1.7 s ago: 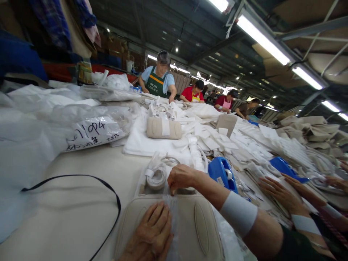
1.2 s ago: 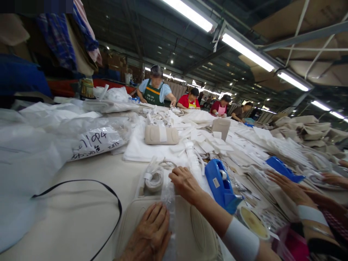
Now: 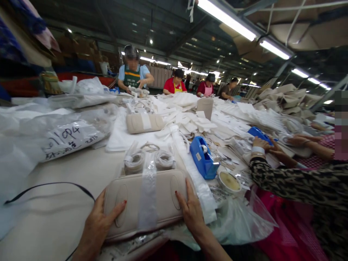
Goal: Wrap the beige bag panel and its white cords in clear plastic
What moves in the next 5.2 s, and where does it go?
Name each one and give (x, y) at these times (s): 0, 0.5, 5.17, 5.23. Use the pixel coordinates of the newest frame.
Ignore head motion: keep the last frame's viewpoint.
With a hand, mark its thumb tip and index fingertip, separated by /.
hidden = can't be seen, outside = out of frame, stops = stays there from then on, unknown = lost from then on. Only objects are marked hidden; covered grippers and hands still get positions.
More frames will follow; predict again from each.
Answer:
beige bag with coiled white cords: (148, 199) (148, 197) (154, 159) (154, 159)
white foam strip: hidden hidden (193, 139) (192, 147)
left hand: (122, 195)/(110, 187) (123, 201)/(108, 183) (159, 168)/(153, 151) (162, 168)/(157, 151)
right hand: (180, 191)/(186, 177) (179, 193)/(187, 178) (210, 142)/(214, 139) (211, 150)/(217, 145)

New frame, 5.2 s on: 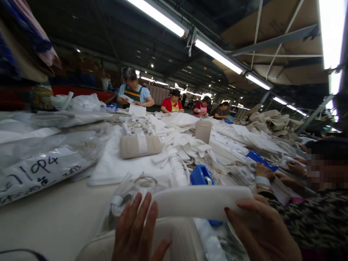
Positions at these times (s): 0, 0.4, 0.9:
white foam strip: (202, 202) outside outside
left hand: (160, 229)/(156, 211) outside outside
right hand: (230, 211)/(237, 205) (226, 246)/(215, 217) (259, 259)/(226, 241)

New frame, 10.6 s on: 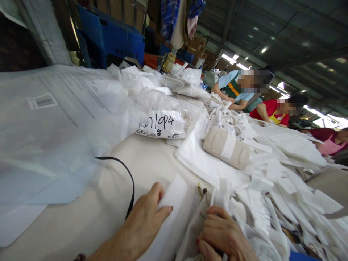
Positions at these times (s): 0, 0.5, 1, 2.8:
beige bag with coiled white cords: (196, 236) (188, 247) (207, 231) outside
white foam strip: (169, 216) (167, 211) (189, 214) (181, 240)
left hand: (168, 207)/(163, 205) (171, 194)/(164, 195) (185, 217)/(180, 211) outside
right hand: (201, 238)/outside (184, 221)/(180, 236) (193, 233)/(204, 247) (200, 205)/(189, 206)

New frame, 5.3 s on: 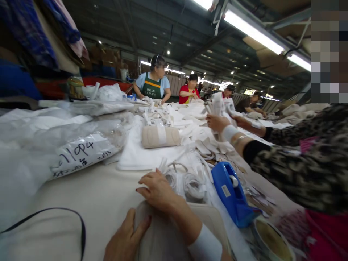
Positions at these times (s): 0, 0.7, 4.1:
beige bag with coiled white cords: (171, 233) (169, 240) (181, 189)
left hand: (133, 233)/(144, 220) (141, 212)/(135, 221) (169, 171)/(174, 170)
right hand: (138, 191)/(139, 187) (210, 222)/(202, 211) (252, 141)/(254, 146)

